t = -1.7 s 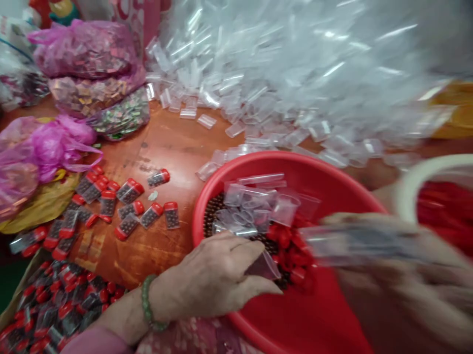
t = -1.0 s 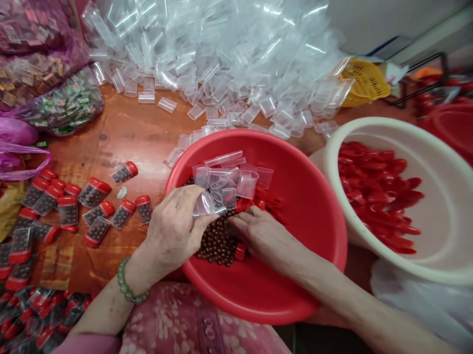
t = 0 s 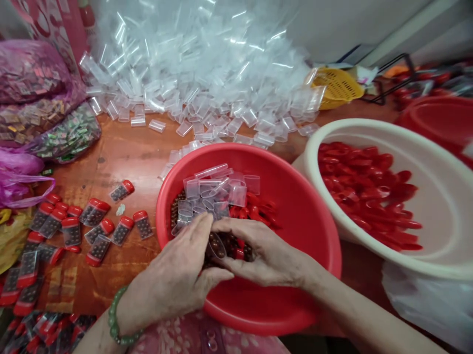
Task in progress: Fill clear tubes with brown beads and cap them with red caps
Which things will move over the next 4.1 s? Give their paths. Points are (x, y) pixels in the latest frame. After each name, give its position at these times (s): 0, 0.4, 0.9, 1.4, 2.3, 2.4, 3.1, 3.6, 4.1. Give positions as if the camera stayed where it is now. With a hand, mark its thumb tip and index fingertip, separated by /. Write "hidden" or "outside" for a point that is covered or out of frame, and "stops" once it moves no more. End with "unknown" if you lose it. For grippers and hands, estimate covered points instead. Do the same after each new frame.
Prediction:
clear plastic tube: (216, 247) (220, 242) (220, 240) (210, 233) (216, 241) (212, 233) (203, 222) (198, 219) (199, 222)
red cap: hidden hidden hidden (248, 228) (245, 236) (253, 232) (236, 214) (229, 225) (220, 224)
left hand: (227, 273)/(214, 216) (233, 257)/(241, 245) (230, 254)/(233, 247) (231, 244)/(225, 240) (230, 250)/(224, 252) (229, 248)/(226, 249) (229, 237)/(218, 221) (227, 226)/(219, 222) (229, 245)/(229, 224)
right hand: (219, 255)/(205, 239) (240, 248)/(224, 231) (239, 248)/(235, 258) (247, 238)/(240, 229) (261, 238)/(256, 249) (268, 239)/(257, 247) (241, 219)/(228, 219) (232, 238)/(226, 214) (227, 234)/(212, 218)

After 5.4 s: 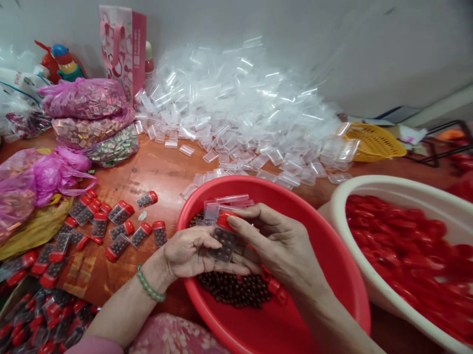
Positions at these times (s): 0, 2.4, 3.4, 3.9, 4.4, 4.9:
clear plastic tube: (223, 244) (179, 247) (111, 218) stops
red cap: (227, 221) (179, 234) (111, 207) stops
clear plastic tube: hidden hidden (200, 249) (200, 250) (200, 252) (228, 268)
left hand: (220, 248)/(245, 241) (163, 220)/(183, 214) (192, 244)/(201, 237) (197, 243)/(205, 240) (197, 246)/(205, 240) (234, 282)/(238, 241)
right hand: (229, 218)/(231, 222) (207, 251)/(200, 224) (205, 259)/(199, 251) (233, 256)/(225, 266) (214, 282)/(200, 269) (235, 294)/(217, 268)

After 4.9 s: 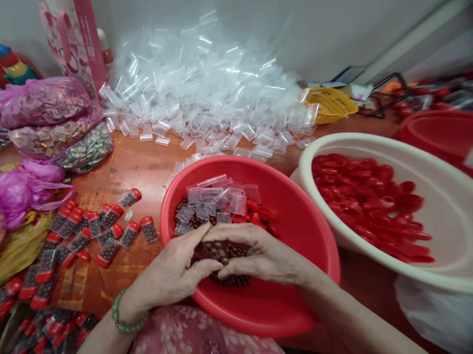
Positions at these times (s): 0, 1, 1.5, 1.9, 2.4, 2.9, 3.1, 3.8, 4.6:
clear plastic tube: (211, 252) (215, 247) (208, 237) (198, 234) (202, 234) (210, 242) (204, 233) (204, 239) (204, 245)
red cap: hidden hidden hidden (265, 239) (225, 245) (230, 247) (221, 244) (222, 217) (213, 220)
left hand: (217, 265)/(217, 224) (224, 254)/(229, 249) (222, 249)/(223, 242) (221, 240)/(217, 233) (222, 242)/(218, 239) (228, 248)/(227, 248) (220, 244)/(219, 235) (218, 249)/(220, 248) (214, 260)/(225, 247)
right hand: (217, 277)/(201, 255) (260, 240)/(250, 236) (270, 228)/(258, 229) (268, 238)/(256, 229) (224, 244)/(219, 244) (233, 245)/(220, 239) (223, 244)/(215, 238) (227, 223)/(216, 214) (218, 221)/(210, 210)

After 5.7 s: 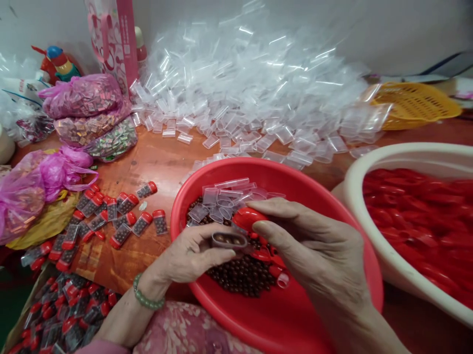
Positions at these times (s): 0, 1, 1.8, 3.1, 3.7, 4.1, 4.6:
clear plastic tube: (228, 240) (222, 243) (221, 245) hidden hidden (126, 237) (126, 237)
red cap: (249, 218) (231, 230) (230, 230) (222, 245) (145, 244) (118, 243) (118, 243)
left hand: (248, 257)/(251, 248) (244, 257)/(253, 248) (245, 260)/(239, 255) (209, 229)/(217, 255) (148, 216)/(148, 206) (191, 231)/(194, 224) (193, 230)/(197, 228)
right hand: (251, 219)/(248, 207) (235, 237)/(226, 231) (222, 253)/(219, 217) unknown

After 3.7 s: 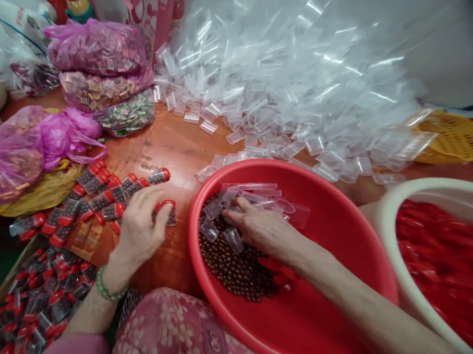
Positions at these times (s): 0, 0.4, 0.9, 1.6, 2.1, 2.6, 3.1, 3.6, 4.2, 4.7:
red cap: (153, 233) (117, 227) stops
clear plastic tube: hidden hidden (244, 267) (262, 281) (246, 272) (225, 259) (254, 257) (246, 262) (241, 245) (259, 272)
left hand: (164, 205)/(164, 193) (211, 229)/(217, 223) (213, 228)/(219, 227) (214, 229)/(220, 228) (213, 228)/(221, 229) (215, 246)/(227, 230) (267, 274)/(257, 235) (258, 275)/(271, 269) (259, 259)/(254, 248) (271, 281)/(282, 271)
right hand: (241, 222)/(224, 216) (241, 215)/(234, 215) (252, 267)/(242, 266) (276, 287)/(268, 290) (223, 268)/(216, 259) (232, 268)/(217, 251) (256, 275)/(241, 250) (254, 276)/(254, 269) (262, 300)/(252, 271) unknown

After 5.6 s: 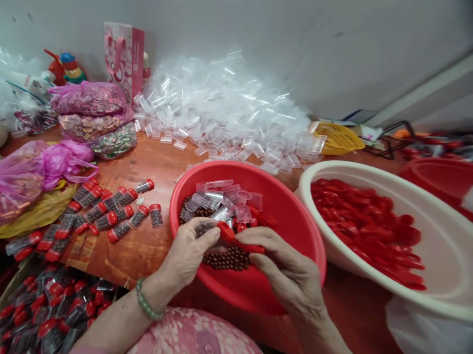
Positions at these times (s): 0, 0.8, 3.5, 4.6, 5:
clear plastic tube: (208, 231) (211, 227) hidden (145, 188) (145, 188)
red cap: (226, 233) (229, 227) hidden (145, 180) (145, 180)
clear plastic tube: hidden hidden (210, 217) (224, 241) (202, 244)
right hand: (251, 249)/(241, 244) (237, 238)/(229, 219) (205, 224)/(202, 219) (232, 242)/(225, 248) (207, 253)/(199, 251)

